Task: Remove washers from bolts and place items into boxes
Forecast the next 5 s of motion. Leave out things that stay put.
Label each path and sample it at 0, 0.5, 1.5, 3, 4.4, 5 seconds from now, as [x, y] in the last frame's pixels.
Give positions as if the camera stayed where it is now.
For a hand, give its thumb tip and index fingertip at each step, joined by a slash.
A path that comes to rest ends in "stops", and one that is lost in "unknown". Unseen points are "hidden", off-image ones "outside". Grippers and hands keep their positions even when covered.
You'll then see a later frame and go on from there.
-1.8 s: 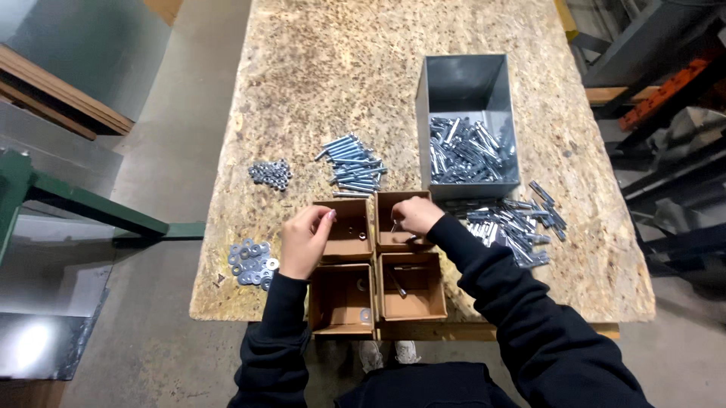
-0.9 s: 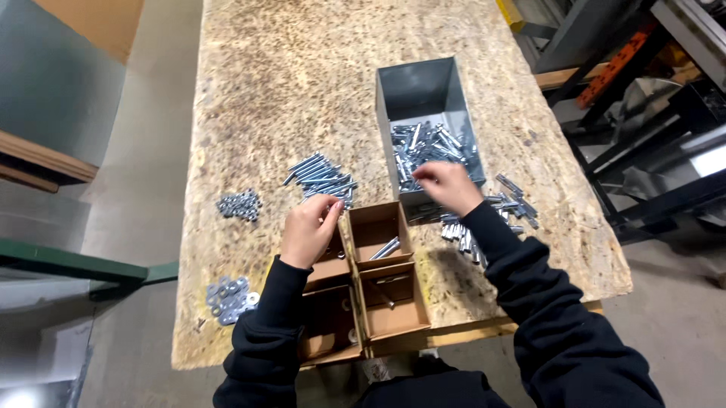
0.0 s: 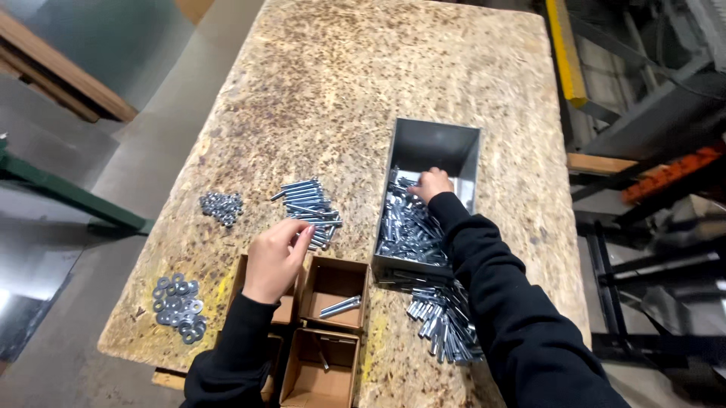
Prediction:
silver anchor bolt: hidden [417, 183] [295, 310] [260, 309] [277, 303] [274, 300]
metal anchor sleeve: hidden [415, 188] [296, 312] [267, 308] [287, 302] [283, 300]
small hex nut: hidden hidden [293, 306] [249, 303] [266, 305] [263, 301]
flat steel washer: hidden hidden [294, 308] [255, 303] [279, 298] [276, 296]
left hand: [310, 230]/[314, 232] [301, 233]/[305, 234] [288, 308]/[299, 298] [242, 298]/[244, 294] [262, 308]/[270, 297] [258, 294]/[251, 299]
right hand: [410, 191]/[419, 183] [413, 183]/[422, 177] [296, 316]/[311, 266] [255, 314]/[252, 304] [279, 298]/[277, 282] [275, 297]/[276, 281]

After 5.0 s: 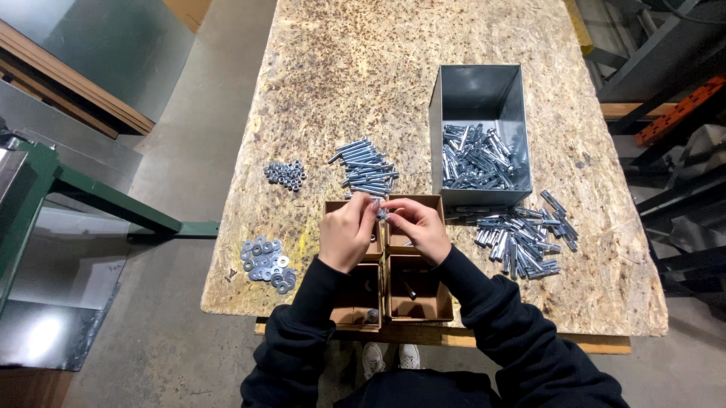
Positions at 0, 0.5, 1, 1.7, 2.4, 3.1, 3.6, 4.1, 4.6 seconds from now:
silver anchor bolt: [386, 213] [387, 208] [388, 203] [385, 205] [386, 206] [390, 205] [392, 208] [370, 230] [389, 233]
metal anchor sleeve: [390, 215] [391, 210] [392, 205] [389, 207] [391, 208] [394, 207] [396, 211] [373, 234] [388, 236]
small hex nut: [380, 212] [382, 208] [382, 203] [379, 205] [379, 206] [360, 191] [353, 215] hidden hidden
flat steel washer: [383, 213] [384, 209] [385, 205] [381, 207] [382, 207] [387, 204] [389, 205] [363, 226] [351, 288]
left hand: [378, 203]/[366, 215] [380, 198]/[367, 214] [380, 207]/[388, 197] [378, 192]/[363, 220] [378, 195]/[369, 213] [360, 191]/[354, 204] [354, 219]/[356, 212] [368, 237]/[372, 216] [351, 301]/[353, 283]
right hand: [384, 214]/[381, 201] [382, 212]/[378, 199] [387, 206]/[380, 197] [380, 209]/[377, 196] [380, 209]/[378, 196] [390, 205]/[385, 193] [394, 207]/[388, 195] [368, 225]/[362, 220] [396, 229]/[386, 226]

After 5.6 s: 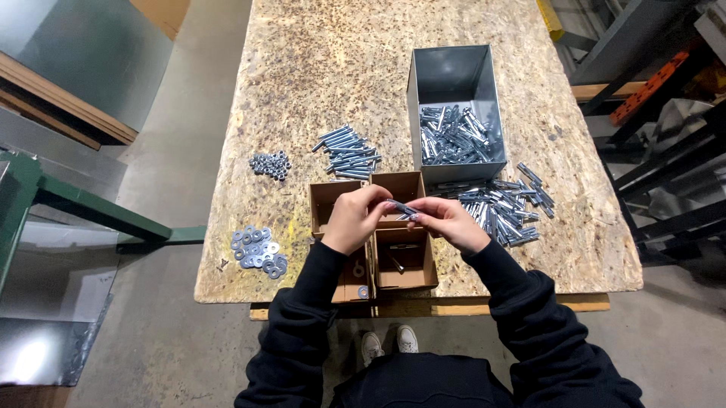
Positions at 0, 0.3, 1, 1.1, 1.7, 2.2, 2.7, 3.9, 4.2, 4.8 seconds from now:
silver anchor bolt: [406, 211] [431, 198] [441, 184] [440, 182] [401, 200] [394, 211] stops
metal anchor sleeve: [400, 207] [390, 200] [404, 259] [417, 271] stops
silver anchor bolt: hidden hidden hidden hidden hidden hidden hidden hidden [474, 122] [419, 141]
metal anchor sleeve: hidden hidden hidden hidden hidden hidden hidden hidden [473, 126] [420, 143]
left hand: [392, 204]/[393, 197] [374, 194]/[376, 189] [402, 250]/[403, 248] [394, 235]/[398, 233] [335, 204]/[341, 203] [329, 200]/[334, 199] [343, 192]/[348, 190] [436, 129]/[437, 118] [432, 134]/[434, 124] [417, 155]/[413, 132]
right hand: [412, 218]/[401, 203] [438, 210]/[429, 200] [448, 193]/[443, 181] [448, 193]/[442, 182] [409, 200]/[406, 193] [394, 205]/[396, 201] [453, 173]/[452, 168] [465, 142]/[465, 138] [472, 122]/[474, 115] [425, 135]/[422, 124]

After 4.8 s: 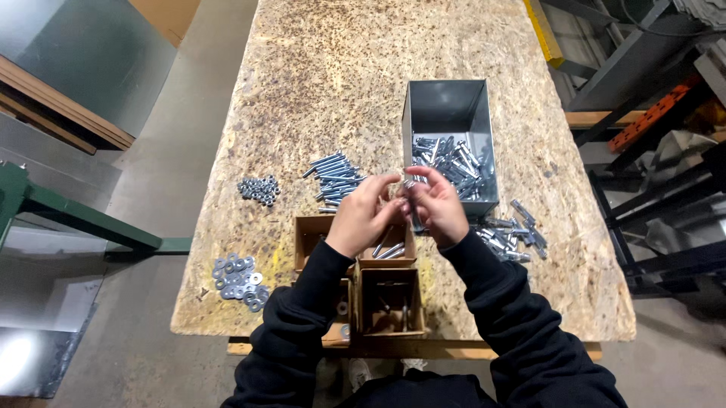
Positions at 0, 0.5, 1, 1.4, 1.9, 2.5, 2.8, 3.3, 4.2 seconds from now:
silver anchor bolt: [406, 189] [352, 231] [343, 226] [351, 230] [368, 226] [357, 242] [355, 238] [359, 237] [343, 234]
metal anchor sleeve: [406, 192] [354, 233] [345, 226] [353, 229] [368, 226] [359, 242] [357, 238] [360, 236] [347, 235]
small hex nut: hidden [373, 243] [370, 227] [372, 224] [378, 198] [346, 239] [342, 237] [346, 235] [331, 231]
flat steel washer: hidden [371, 241] [368, 227] [370, 225] [377, 201] [348, 240] [345, 237] [351, 235] [337, 232]
left hand: [403, 205]/[400, 181] [337, 232]/[339, 221] [316, 231]/[318, 227] [322, 225]/[327, 250] [355, 237]/[360, 253] [351, 243]/[349, 239] [335, 229]/[341, 239] [348, 234]/[347, 226] [322, 223]/[323, 228]
right hand: [413, 183]/[410, 169] [367, 222]/[356, 225] [368, 225]/[353, 221] [366, 228]/[351, 215] [368, 222]/[363, 211] [363, 240]/[353, 241] [362, 242]/[354, 240] [364, 236]/[355, 237] [352, 237]/[342, 236]

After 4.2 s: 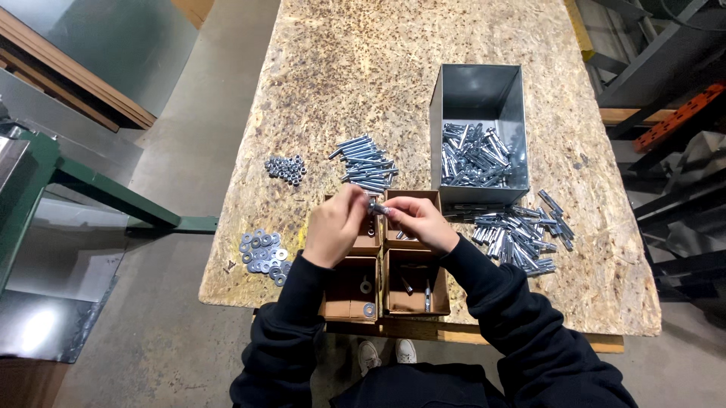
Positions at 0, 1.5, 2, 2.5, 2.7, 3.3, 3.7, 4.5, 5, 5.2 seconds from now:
silver anchor bolt: [380, 209] [343, 209] [378, 198] [417, 201] [416, 204] [410, 210] [401, 209] [424, 216] [460, 207] [461, 199]
metal anchor sleeve: [382, 210] [353, 207] [385, 198] [419, 203] [419, 204] [409, 210] [400, 208] [416, 216] [413, 206] [421, 260]
small hex nut: [370, 204] [317, 202] [342, 220] [365, 206] hidden hidden hidden hidden hidden hidden
flat steel washer: [373, 206] [340, 206] [376, 194] [411, 198] [410, 199] [391, 201] [356, 270] hidden hidden hidden
left hand: [362, 195]/[361, 202] [321, 198]/[320, 214] [344, 222]/[343, 212] [364, 212]/[362, 209] [393, 196]/[394, 190] [400, 214]/[403, 193] [365, 282]/[362, 265] [422, 220]/[422, 207] [402, 206]/[403, 199] [413, 248]/[416, 240]
right hand: [387, 212]/[377, 211] [356, 210]/[347, 207] [388, 201]/[378, 198] [427, 202]/[417, 198] [427, 204]/[417, 200] [421, 213]/[411, 209] [412, 210]/[403, 207] [430, 217]/[421, 218] [466, 212]/[459, 212] [468, 207]/[459, 201]

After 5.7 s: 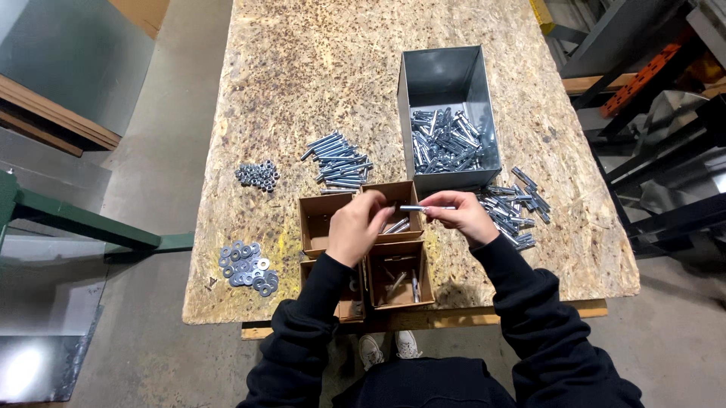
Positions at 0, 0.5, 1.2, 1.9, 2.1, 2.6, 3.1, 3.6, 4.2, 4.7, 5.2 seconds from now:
silver anchor bolt: [414, 209] [402, 199] [396, 217] [409, 220] [409, 220] [409, 220] [409, 220] hidden hidden hidden hidden
sleeve anchor bolt with nut and washer: hidden hidden hidden hidden hidden [452, 146] [451, 131] [379, 191] [356, 202] [386, 193] [366, 211]
left hand: [391, 215]/[389, 205] [388, 209]/[385, 205] [394, 215]/[388, 208] [410, 150]/[414, 139] [410, 140]/[411, 132] [387, 143]/[391, 137] [390, 136]/[391, 124] [373, 190]/[376, 183] [328, 204]/[331, 198] [370, 219]/[371, 212] [362, 211]/[366, 204]
right hand: [425, 209]/[421, 201] [419, 200]/[419, 187] [470, 198]/[470, 186] [491, 140]/[494, 128] [467, 134]/[466, 122] [452, 157]/[458, 145] [458, 138]/[447, 125] [386, 202]/[380, 186] [386, 200]/[373, 191] [383, 190]/[381, 183] [365, 221]/[366, 221]

